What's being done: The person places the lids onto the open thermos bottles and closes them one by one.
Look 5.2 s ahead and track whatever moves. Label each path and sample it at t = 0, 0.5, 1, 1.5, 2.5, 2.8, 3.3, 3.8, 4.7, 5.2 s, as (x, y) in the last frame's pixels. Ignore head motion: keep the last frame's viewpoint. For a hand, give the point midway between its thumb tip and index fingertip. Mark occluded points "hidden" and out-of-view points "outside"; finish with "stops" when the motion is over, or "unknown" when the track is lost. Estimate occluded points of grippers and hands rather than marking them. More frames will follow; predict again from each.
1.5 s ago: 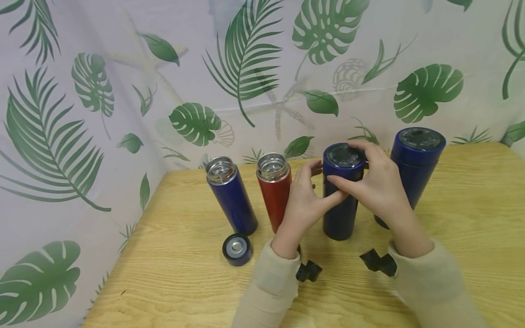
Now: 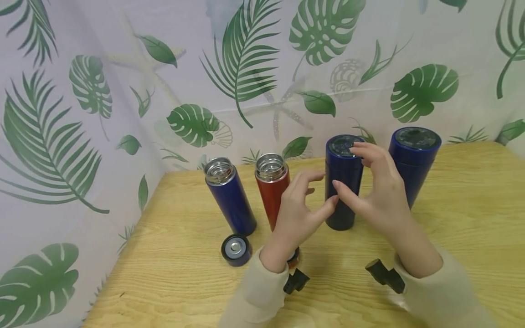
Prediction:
red thermos lid with steel top: (291, 258) (291, 258) (291, 258) (291, 258) (291, 258) (291, 258) (291, 258) (291, 258) (282, 253) (282, 252)
left hand: (333, 185) (310, 200) (292, 196) (282, 196) (281, 202) (280, 204) (279, 208) (280, 210) (276, 204) (271, 191)
right hand: (347, 165) (348, 182) (331, 185) (316, 182) (292, 206) (290, 214) (287, 229) (289, 236) (288, 245) (289, 244)

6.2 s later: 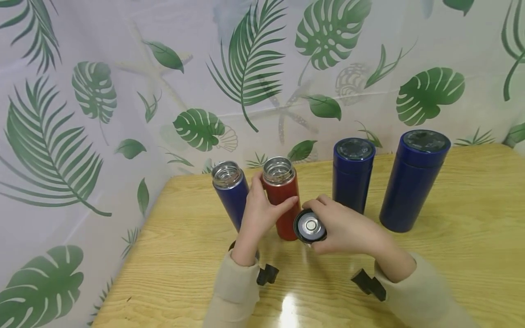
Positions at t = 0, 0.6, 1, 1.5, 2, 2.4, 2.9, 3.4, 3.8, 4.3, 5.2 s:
red thermos bottle: (285, 199) (284, 200) (288, 209) (295, 219) (296, 222) stops
red thermos lid with steel top: (311, 227) (319, 201) (324, 191) (328, 190) (316, 188) (305, 184) (294, 185) (289, 187) stops
left hand: (287, 181) (288, 182) (291, 191) (299, 201) (301, 204) (300, 203) (301, 198) (302, 196) (299, 196) (296, 194) (296, 192)
right hand: (311, 222) (320, 197) (323, 186) (322, 185) (316, 184) (309, 180) (298, 181) (291, 184) (291, 186) (296, 181) (297, 179)

